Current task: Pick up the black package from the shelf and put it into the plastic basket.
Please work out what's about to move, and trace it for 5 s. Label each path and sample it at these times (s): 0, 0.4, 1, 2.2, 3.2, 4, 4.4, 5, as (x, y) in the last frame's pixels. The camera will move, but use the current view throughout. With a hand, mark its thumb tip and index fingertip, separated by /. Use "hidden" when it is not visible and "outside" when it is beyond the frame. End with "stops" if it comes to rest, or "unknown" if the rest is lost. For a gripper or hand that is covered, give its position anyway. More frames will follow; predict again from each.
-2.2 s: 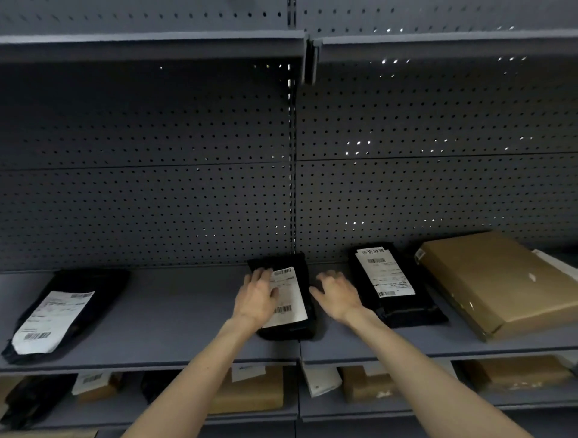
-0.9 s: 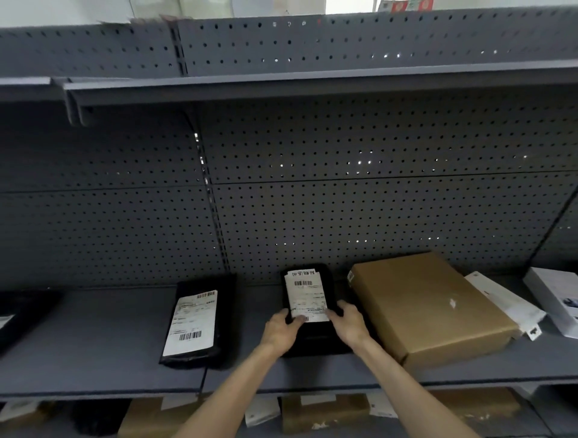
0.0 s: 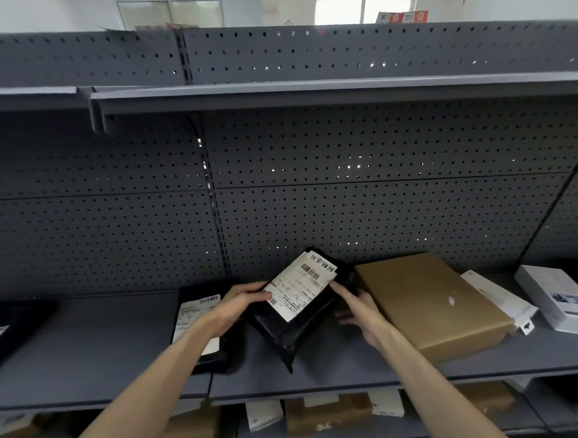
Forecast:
black package with white label: (296, 303) (305, 279) (289, 266) (296, 233) (457, 256) outside outside outside
left hand: (271, 299)/(275, 286) (259, 270)/(255, 272) (289, 285)/(287, 283) (276, 239)/(273, 223) (425, 252)/(430, 237) outside outside outside
right hand: (330, 283)/(338, 287) (336, 281)/(348, 288) (312, 297)/(318, 294) (319, 246)/(312, 240) (549, 303)/(559, 318) unknown

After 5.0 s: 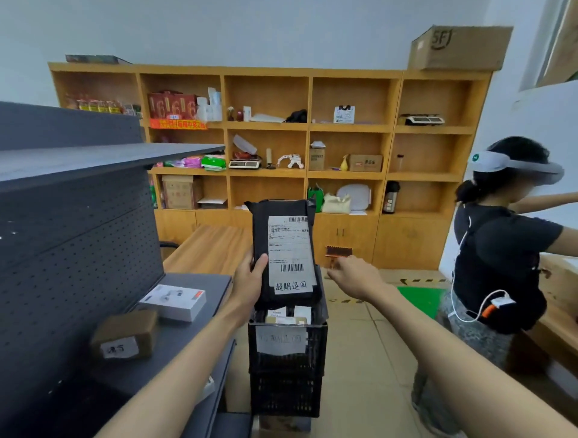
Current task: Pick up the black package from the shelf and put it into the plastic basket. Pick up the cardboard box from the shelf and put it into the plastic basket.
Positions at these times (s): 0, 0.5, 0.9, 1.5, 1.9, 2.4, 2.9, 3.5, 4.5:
black package with white label: (284, 253) (287, 227) (292, 216) (291, 260) (284, 290) (279, 291) (283, 260) hidden hidden
left hand: (265, 256)/(270, 244) (273, 237)/(276, 231) (280, 226)/(281, 224) (283, 265)/(279, 266) (277, 287)/(272, 297) (272, 293)/(267, 292) (261, 227)/(257, 232) (172, 227)/(156, 229) unknown
right hand: (327, 269)/(337, 275) (317, 248)/(323, 252) (311, 231)/(315, 238) (299, 266)/(297, 269) (292, 292)/(291, 296) (288, 295)/(290, 297) (268, 229)/(271, 234) (177, 228)/(173, 232) unknown

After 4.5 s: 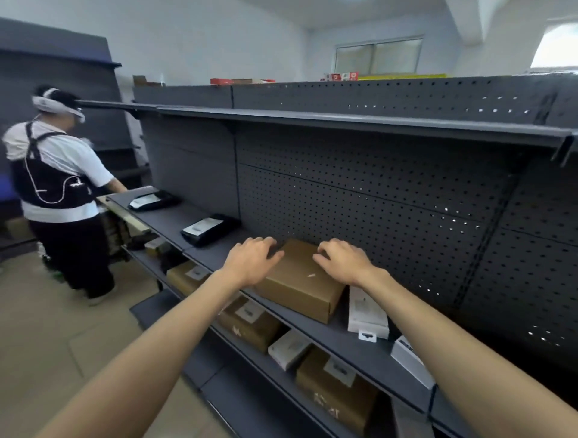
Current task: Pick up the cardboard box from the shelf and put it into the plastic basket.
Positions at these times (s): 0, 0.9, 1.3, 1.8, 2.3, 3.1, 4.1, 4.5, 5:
large brown cardboard box: (303, 278) (305, 275) (299, 273) (288, 247) (258, 229) (252, 231) (264, 256) (264, 259) (266, 266)
left hand: (283, 250)/(274, 242) (284, 258)/(286, 253) (276, 259)/(281, 254) (270, 250)/(276, 249) (258, 204)/(270, 198) (228, 204)/(235, 210) (234, 240)/(239, 246) (241, 237)/(247, 235) (248, 241)/(249, 236)
right hand: (314, 252)/(320, 255) (330, 274)/(342, 274) (323, 276)/(336, 285) (292, 222)/(315, 231) (272, 205)/(279, 207) (267, 250)/(279, 262) (272, 266)/(288, 272) (262, 274)/(292, 285) (275, 263)/(318, 263)

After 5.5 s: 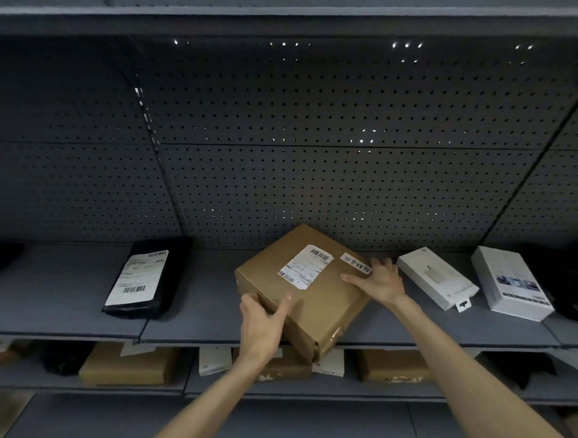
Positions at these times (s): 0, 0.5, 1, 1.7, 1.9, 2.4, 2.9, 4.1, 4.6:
large brown cardboard box: (305, 289) (314, 286) (317, 287) (319, 289) (323, 286) (322, 276) (324, 210) (305, 179) (451, 209)
left hand: (293, 296)/(266, 296) (279, 278)/(264, 261) (269, 297)/(238, 314) (277, 281)/(258, 290) (281, 277)/(265, 279) (280, 268)/(266, 265) (277, 215)/(256, 195) (246, 188)/(225, 167) (381, 199)/(365, 174)
right hand: (342, 275)/(367, 262) (358, 299)/(372, 311) (345, 256)/(357, 244) (359, 275)/(381, 280) (361, 282)/(380, 286) (364, 283)/(381, 276) (370, 237)/(375, 226) (359, 208)/(369, 193) (522, 258)/(535, 242)

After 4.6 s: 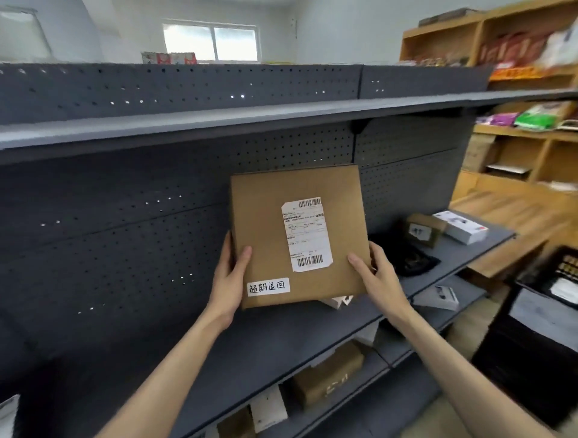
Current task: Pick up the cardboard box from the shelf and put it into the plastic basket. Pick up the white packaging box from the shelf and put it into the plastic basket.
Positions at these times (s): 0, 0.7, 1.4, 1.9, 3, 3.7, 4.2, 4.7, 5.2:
large brown cardboard box: (301, 235) outside outside outside outside outside outside outside hidden
left hand: (249, 244)/(231, 226) (502, 197)/(479, 181) outside outside (577, 248)/(561, 254) (558, 267)/(542, 268) outside (554, 193)/(543, 191) (452, 184)/(434, 183)
right hand: (351, 254)/(356, 239) outside outside outside outside outside outside (566, 193)/(563, 195) (461, 181)/(452, 180)

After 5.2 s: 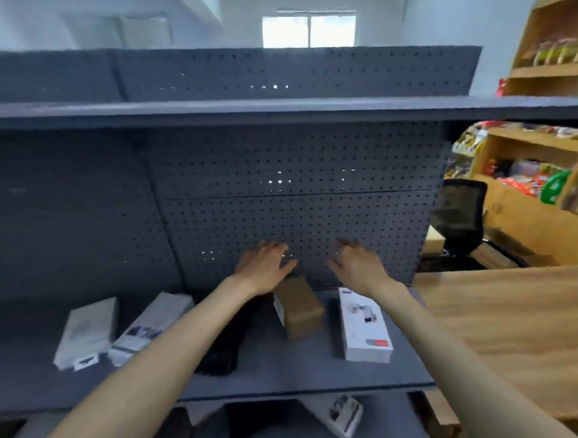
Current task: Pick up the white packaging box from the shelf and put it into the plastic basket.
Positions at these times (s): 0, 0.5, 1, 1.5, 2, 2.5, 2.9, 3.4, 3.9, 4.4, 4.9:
white packaging box with hang tab: (88, 332) (88, 332) (88, 332) (90, 331) (55, 334) outside (5, 339) (14, 342) outside outside outside
left hand: (297, 257)/(288, 245) (60, 308)/(53, 298) (27, 328)/(23, 316) (72, 330)/(80, 315) (47, 331)/(58, 325) outside/(12, 304) outside/(10, 323) outside/(16, 331) outside outside outside
right hand: (324, 255)/(331, 248) (118, 284)/(137, 285) (77, 307)/(99, 305) (107, 315)/(124, 319) (73, 321)/(75, 332) outside/(3, 318) (23, 342)/(36, 342) (23, 345)/(34, 342) (10, 302)/(27, 298) (7, 295)/(23, 297) outside

